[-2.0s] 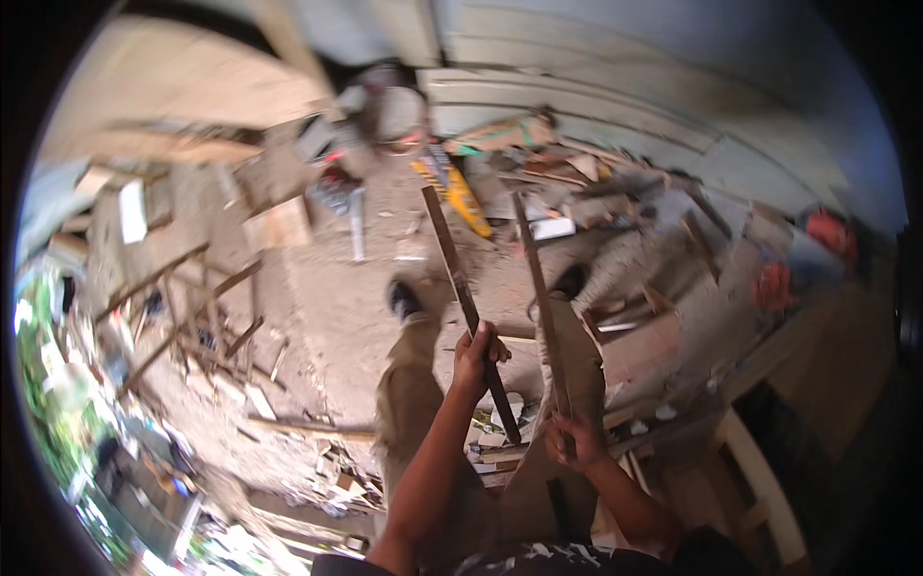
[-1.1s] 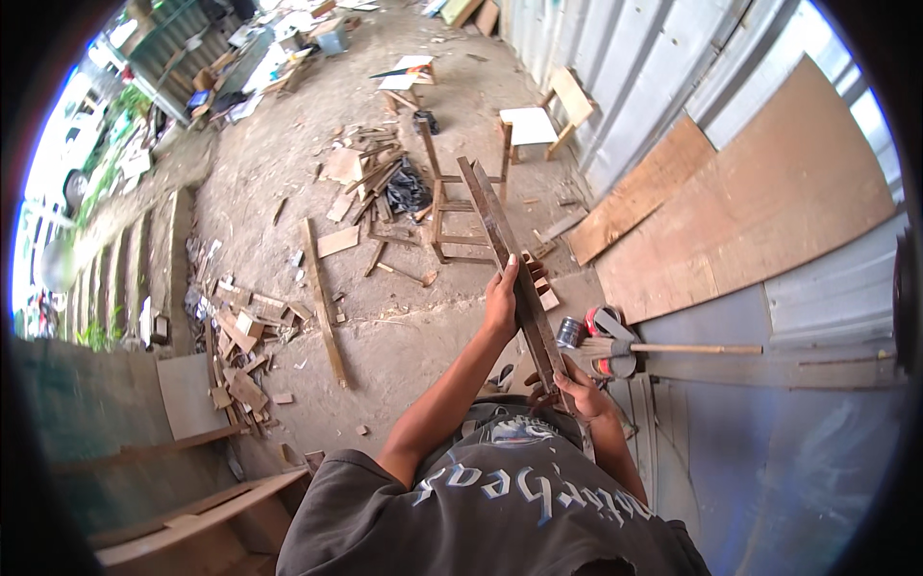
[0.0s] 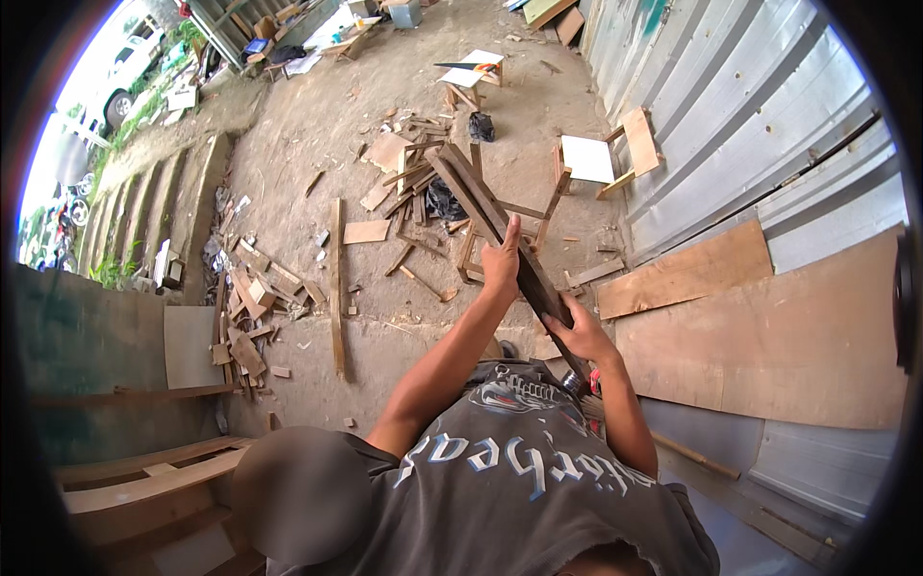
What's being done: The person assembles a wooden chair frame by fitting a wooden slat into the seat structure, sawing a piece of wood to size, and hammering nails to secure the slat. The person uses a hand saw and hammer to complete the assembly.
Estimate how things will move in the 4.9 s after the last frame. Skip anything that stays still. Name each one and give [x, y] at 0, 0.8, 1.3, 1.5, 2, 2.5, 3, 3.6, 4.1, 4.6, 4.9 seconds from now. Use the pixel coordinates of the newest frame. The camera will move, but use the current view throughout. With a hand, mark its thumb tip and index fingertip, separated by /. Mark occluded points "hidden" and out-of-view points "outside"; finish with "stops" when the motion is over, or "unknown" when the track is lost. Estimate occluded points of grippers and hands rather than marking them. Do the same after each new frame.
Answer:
flat dark wooden slat with nail holes: [519, 262] [612, 185] [594, 118] [586, 97] [604, 87] [554, 61] [506, 44] [445, 39] [477, 84] [457, 91] [506, 141]
dark wooden stick: [496, 248] [450, 260] [490, 209] [508, 208] [538, 193] [506, 144] [487, 130] [428, 138] [433, 146] stops
left hand: [513, 215]/[521, 233] [416, 183]/[441, 193] [492, 111]/[508, 122] [518, 99]/[529, 108] [560, 90]/[564, 100] [548, 58]/[545, 67] [498, 31]/[503, 34] [434, 30]/[432, 40] [483, 91]/[484, 99] [531, 104]/[532, 111] [565, 149]/[567, 153]
right hand: [546, 319]/[549, 296] [598, 234]/[591, 238] [603, 161]/[578, 163] [600, 109]/[581, 123] [613, 111]/[623, 120] [596, 90]/[593, 92] [554, 56]/[548, 57] [486, 38]/[482, 40] [485, 80]/[489, 79] [472, 82]/[475, 78] [512, 116]/[508, 115]

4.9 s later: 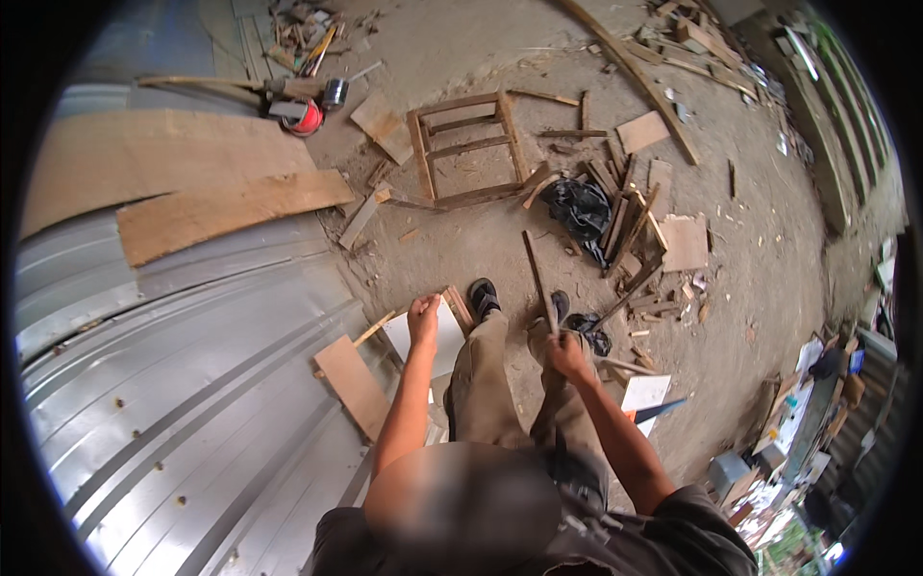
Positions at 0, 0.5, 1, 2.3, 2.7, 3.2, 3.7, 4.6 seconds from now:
flat dark wooden slat with nail holes: [542, 291] [494, 185] [482, 187] stops
left hand: [437, 295]/[435, 297] [469, 220]/[465, 215] [473, 203]/[468, 198] [486, 189]/[488, 191] [486, 188]/[485, 194] [486, 190]/[486, 191] [485, 189]/[486, 194] [484, 187]/[490, 197]
right hand: [551, 334]/[559, 338] [501, 226]/[510, 216] [482, 209]/[490, 197] [495, 216]/[502, 204] stops

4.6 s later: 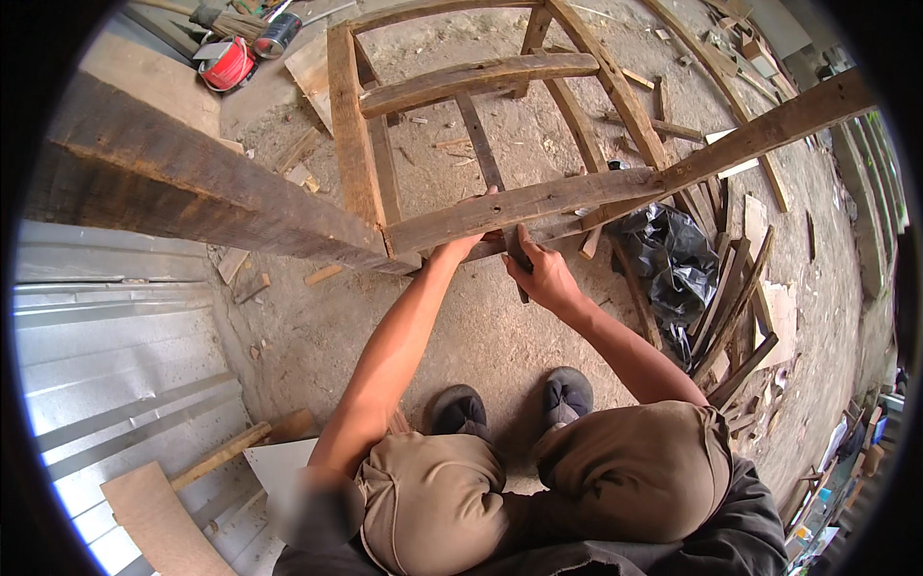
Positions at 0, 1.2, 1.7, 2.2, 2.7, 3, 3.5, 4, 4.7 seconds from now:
left hand: [492, 189]/[501, 215] [497, 191]/[492, 221] [490, 195]/[480, 219] [482, 206]/[474, 199] [506, 208]/[494, 197] [498, 211]/[491, 205] [507, 222]/[494, 213] [500, 216]/[484, 208] [495, 214]/[488, 220]
right hand: [511, 263]/[521, 224] [499, 190]/[497, 196] [512, 236]/[525, 218] [504, 250]/[502, 267] [515, 252]/[511, 262] [515, 250]/[503, 265] [514, 251]/[517, 264] stops

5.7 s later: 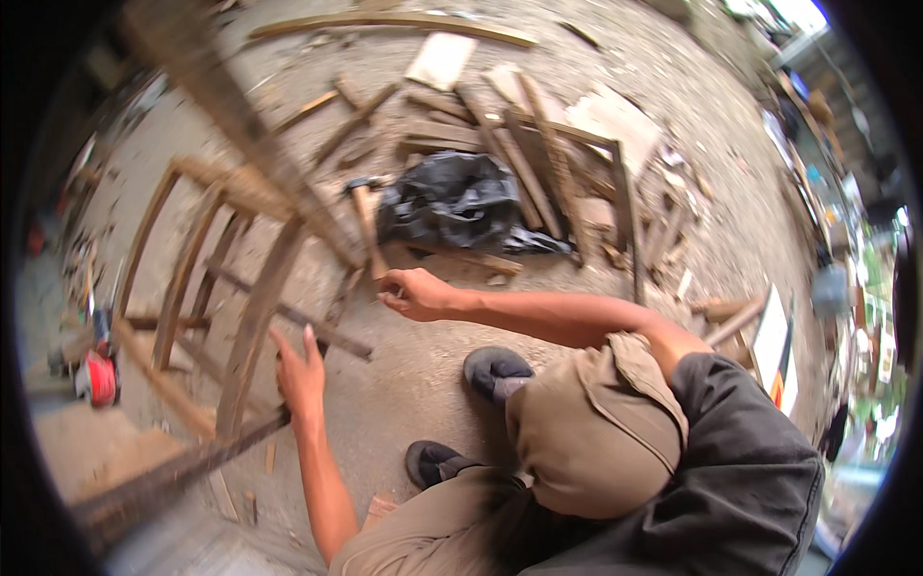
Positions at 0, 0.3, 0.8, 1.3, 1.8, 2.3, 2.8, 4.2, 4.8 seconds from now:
flat dark wooden slat with nail holes: [288, 312] [288, 312] [275, 306] [262, 299] [267, 302] [284, 309] [290, 310] stops
left hand: [313, 331]/[282, 331] [393, 313]/[385, 305] [428, 311]/[424, 307] [302, 322]/[297, 328] [299, 312]/[297, 310] [307, 328]/[298, 324] [301, 317]/[320, 335] stops
right hand: [383, 299]/[388, 292] [441, 266]/[451, 263] [472, 260]/[468, 264] [348, 329]/[356, 334] [334, 333]/[342, 339] [322, 325]/[322, 306] [210, 274]/[208, 264] [220, 281]/[206, 265] [219, 276]/[208, 263]

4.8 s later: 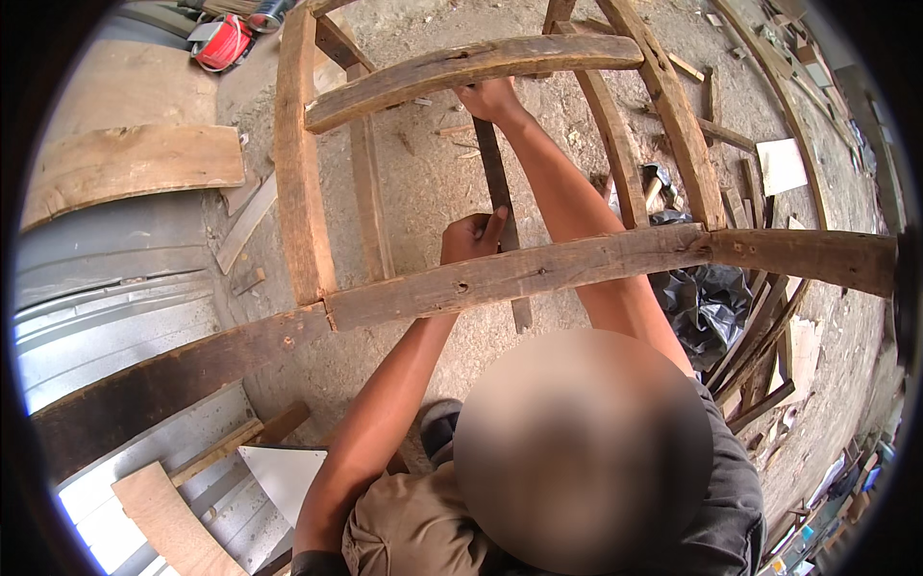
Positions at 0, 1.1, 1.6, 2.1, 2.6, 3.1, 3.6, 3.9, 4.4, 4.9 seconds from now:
flat dark wooden slat with nail holes: [499, 192] [489, 175] [485, 172] [489, 217] [550, 311] [529, 334] [560, 374] [615, 486] hidden hidden
left hand: [506, 209]/[497, 241] [490, 209]/[482, 195] [485, 201]/[480, 204] [503, 265]/[484, 240] [616, 390]/[621, 362] [609, 398]/[600, 376] [642, 415]/[634, 402] [687, 515]/[676, 495] unknown
right hand: [448, 78]/[450, 57] [525, 268]/[505, 264] [521, 269]/[504, 273] [534, 316]/[535, 306] [609, 406]/[625, 382] [610, 418]/[618, 404] [650, 443]/[657, 428] [689, 540]/[707, 532] unknown

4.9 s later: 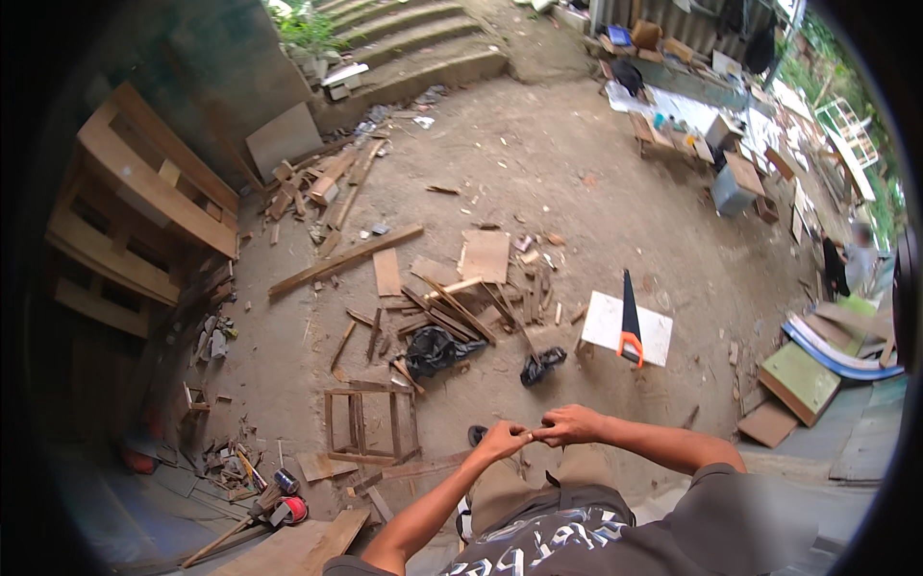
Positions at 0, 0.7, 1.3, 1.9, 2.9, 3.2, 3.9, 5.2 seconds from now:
flat dark wooden slat with nail holes: [459, 461] [553, 446] [565, 346] [589, 326] [605, 324] stops
hand saw with orange handle: [630, 320] [630, 320] [626, 317] [670, 338] [641, 358] [642, 357] [642, 364] [657, 351]
left hand: [532, 436]/[527, 432] [597, 435]/[590, 432] [599, 345]/[592, 344] [619, 330]/[616, 324] [633, 332]/[627, 325] [634, 333]/[628, 326] [634, 333]/[628, 325] [634, 336]/[635, 328]
right hand: [548, 438]/[533, 436] [635, 421]/[639, 401] [616, 365]/[623, 351] [664, 365]/[661, 366] [633, 379]/[633, 381] [632, 381]/[633, 383] [630, 388]/[630, 390] [649, 384]/[643, 382]

